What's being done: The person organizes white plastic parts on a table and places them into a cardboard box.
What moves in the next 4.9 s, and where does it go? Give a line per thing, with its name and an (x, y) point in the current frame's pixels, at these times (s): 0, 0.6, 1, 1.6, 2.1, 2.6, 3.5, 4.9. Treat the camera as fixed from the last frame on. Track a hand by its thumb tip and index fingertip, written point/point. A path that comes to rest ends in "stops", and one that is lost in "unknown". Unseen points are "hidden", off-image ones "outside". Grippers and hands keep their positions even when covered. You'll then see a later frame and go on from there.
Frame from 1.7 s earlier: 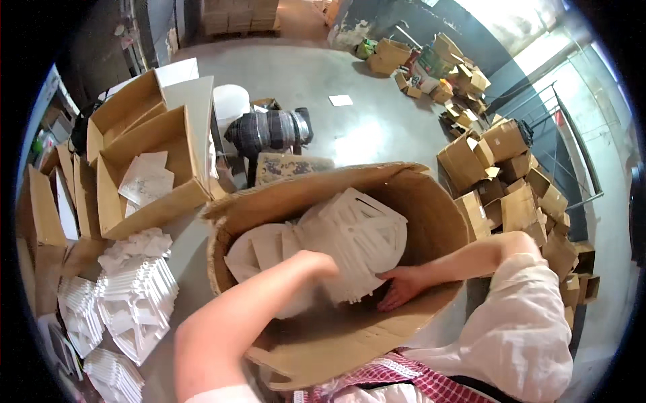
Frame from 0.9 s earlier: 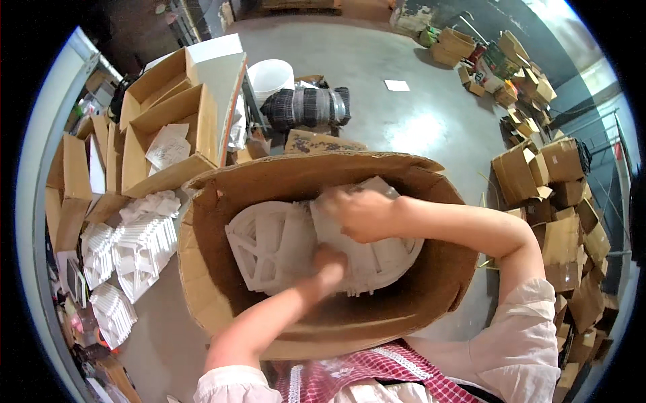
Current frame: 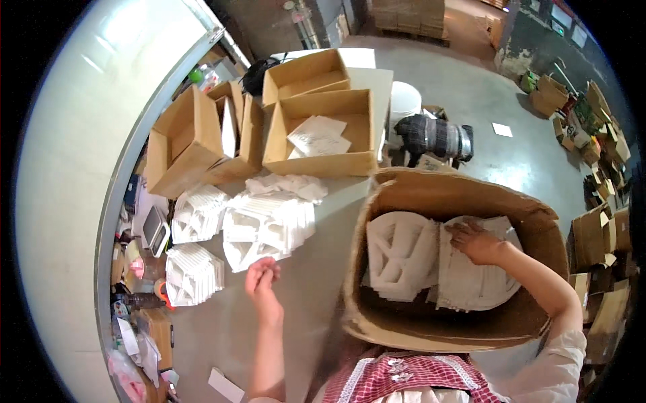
left hand: (268, 268)/(268, 260) (250, 302)/(250, 293) (269, 298)/(264, 287) (275, 300)/(265, 291) (276, 299)/(267, 290) (276, 300)/(270, 291) (270, 306)/(263, 298) (274, 301)/(275, 297)
right hand: (465, 250)/(452, 241) (496, 227)/(494, 215) (473, 272)/(489, 255) (476, 269)/(492, 258) (482, 269)/(495, 259) (482, 267)/(492, 259) (480, 258)/(467, 260) (449, 268)/(450, 265)

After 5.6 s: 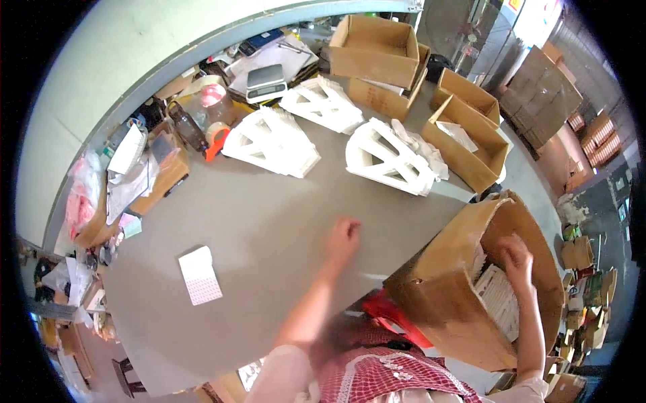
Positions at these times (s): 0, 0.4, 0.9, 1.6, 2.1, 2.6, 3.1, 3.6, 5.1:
stack of white plastic fan-shaped parts: (389, 159) (389, 159) (395, 160) (368, 169) (334, 221) (306, 242) (306, 242) (306, 242) (294, 243)
crumpled white cloth: (424, 149) (424, 149) (424, 149) (424, 149) (424, 149) (424, 149) (416, 149) (411, 132) (423, 140)
sheet of small stickers: (200, 275) (200, 275) (216, 284) (215, 282) (214, 279) (214, 274) hidden hidden (206, 308)
left hand: (353, 229)/(356, 227) (218, 260)/(215, 251) (208, 285)/(191, 277) (212, 281)/(196, 272) (201, 285)/(190, 279) (202, 284)/(191, 278) (201, 286)/(189, 285) (196, 283)/(186, 283) (193, 321)/(191, 319)
right hand: (505, 254)/(501, 248) (460, 239)/(456, 224) (398, 154)/(411, 147) (377, 160)/(397, 164) (333, 213)/(357, 219) (400, 159)/(413, 150) (423, 159)/(439, 157) (402, 141)/(408, 130) (305, 239)/(331, 210)

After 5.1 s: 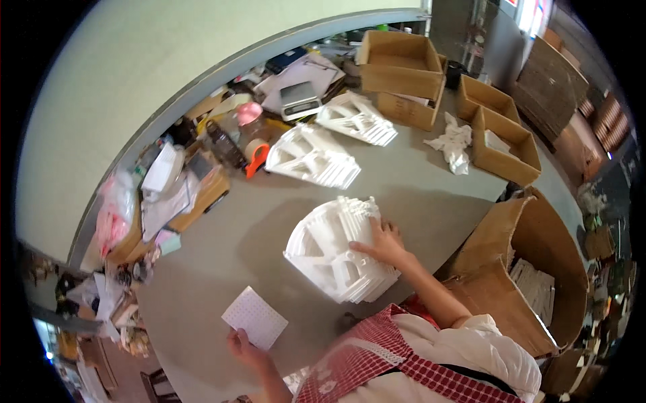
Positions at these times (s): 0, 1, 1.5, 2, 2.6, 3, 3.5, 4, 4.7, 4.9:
stack of white plastic fan-shaped parts: (341, 250) (259, 301) stops
sheet of small stickers: (254, 318) (276, 331) (280, 344) (284, 350) (288, 343) (275, 346) (274, 341) stops
white plastic fan-shaped frame: hidden hidden hidden hidden hidden hidden hidden (278, 278) (360, 232) (366, 241)
left hand: (241, 331)/(239, 330) (262, 353)/(259, 354) (267, 337)/(268, 328) (266, 350)/(254, 331) (261, 338)/(255, 332) (258, 334)/(256, 330) (249, 329)/(247, 325) (251, 338)/(250, 335) stops
right hand: (353, 246)/(373, 217) (293, 331)/(267, 298) (279, 326)/(258, 309) (289, 345)/(269, 324) (295, 322)/(290, 315) (282, 319)/(274, 312) (275, 311)/(263, 309) (266, 260)/(273, 252) (351, 225)/(367, 220) (340, 230)/(351, 224)

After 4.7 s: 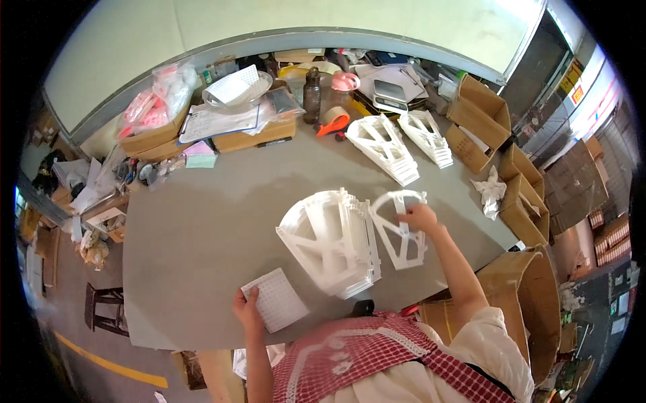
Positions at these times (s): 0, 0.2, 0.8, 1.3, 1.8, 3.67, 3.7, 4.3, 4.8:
white plastic fan-shaped frame: hidden hidden (316, 232) (333, 214) (397, 226) (422, 230) stops
right hand: (396, 218)/(409, 221) (387, 218)/(396, 217) (316, 215)/(322, 210) (338, 221)/(348, 229) (392, 225)/(401, 226) (362, 210)/(363, 211) (363, 211)/(365, 211) (358, 216)/(366, 223) (353, 208)/(360, 219)

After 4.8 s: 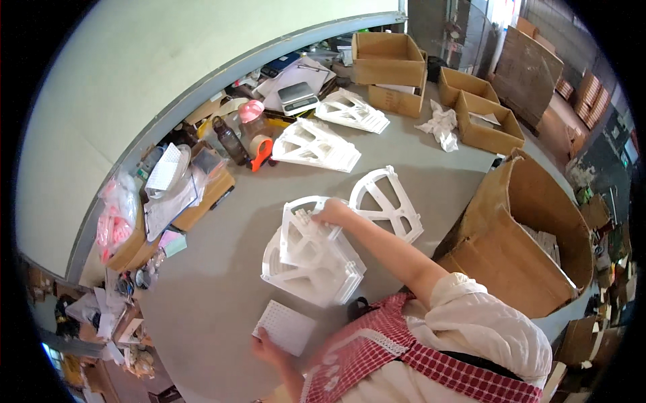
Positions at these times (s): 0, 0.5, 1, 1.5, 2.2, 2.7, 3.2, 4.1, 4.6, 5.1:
sheet of small stickers: (286, 327) (284, 328) (286, 330) (289, 329) (291, 329) (290, 329) (291, 327) (290, 327) (296, 314) (309, 332)
white plastic fan-shaped frame: (307, 230) (306, 230) (306, 217) (382, 212) (377, 205) (377, 205) hidden hidden hidden hidden
white plastic fan-shaped frame: hidden hidden hidden hidden (295, 265) (288, 242) (380, 211) (381, 209) (366, 214) (366, 214)
left hand: (261, 330)/(263, 327) (261, 330)/(262, 325) (262, 331)/(263, 325) (265, 330)/(267, 327) (267, 330)/(270, 329) (266, 331)/(268, 328) (266, 330)/(268, 327) (265, 331)/(268, 327) (270, 320)/(273, 323) (286, 317)/(284, 314)
right hand: (311, 219)/(325, 224) (309, 213)/(319, 218) (304, 199)/(318, 206) (370, 202)/(384, 199) (289, 249)/(288, 243) (302, 251)/(316, 242) (377, 215)/(390, 212) (392, 198)/(404, 191) (322, 259)/(317, 252) (295, 310)/(285, 306)

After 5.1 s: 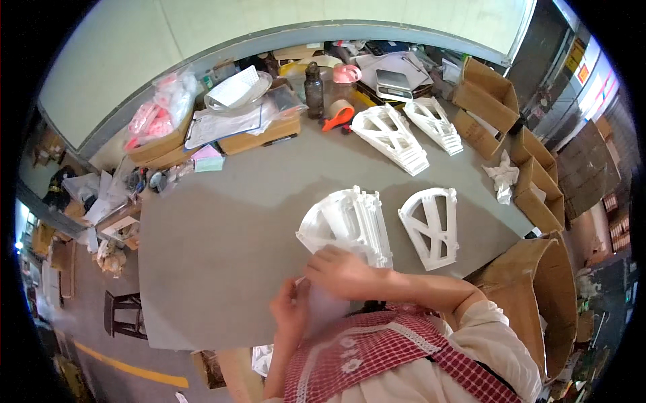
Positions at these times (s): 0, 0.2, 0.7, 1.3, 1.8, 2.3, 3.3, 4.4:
sheet of small stickers: (323, 307) (323, 309) (303, 297) (303, 296) (299, 296) (302, 298) (303, 297) (330, 306)
white plastic fan-shaped frame: hidden hidden (337, 236) (336, 227) (334, 222) (429, 224) (433, 222) hidden
white plastic fan-shaped frame: hidden hidden hidden hidden hidden hidden (343, 230) (431, 223)
left hand: (305, 283)/(303, 279) (302, 282)/(304, 279) (278, 284)/(282, 288) (278, 283)/(278, 294) (274, 284)/(277, 292) (277, 285)/(280, 293) (277, 285)/(280, 292) (309, 282)/(311, 282)
right hand: (321, 281)/(314, 272) (319, 284)/(313, 278) (336, 221)/(338, 219) (332, 211)/(344, 211) (337, 222)/(350, 220) (421, 214)/(434, 218) (337, 238)/(349, 234) (323, 275)/(316, 266)

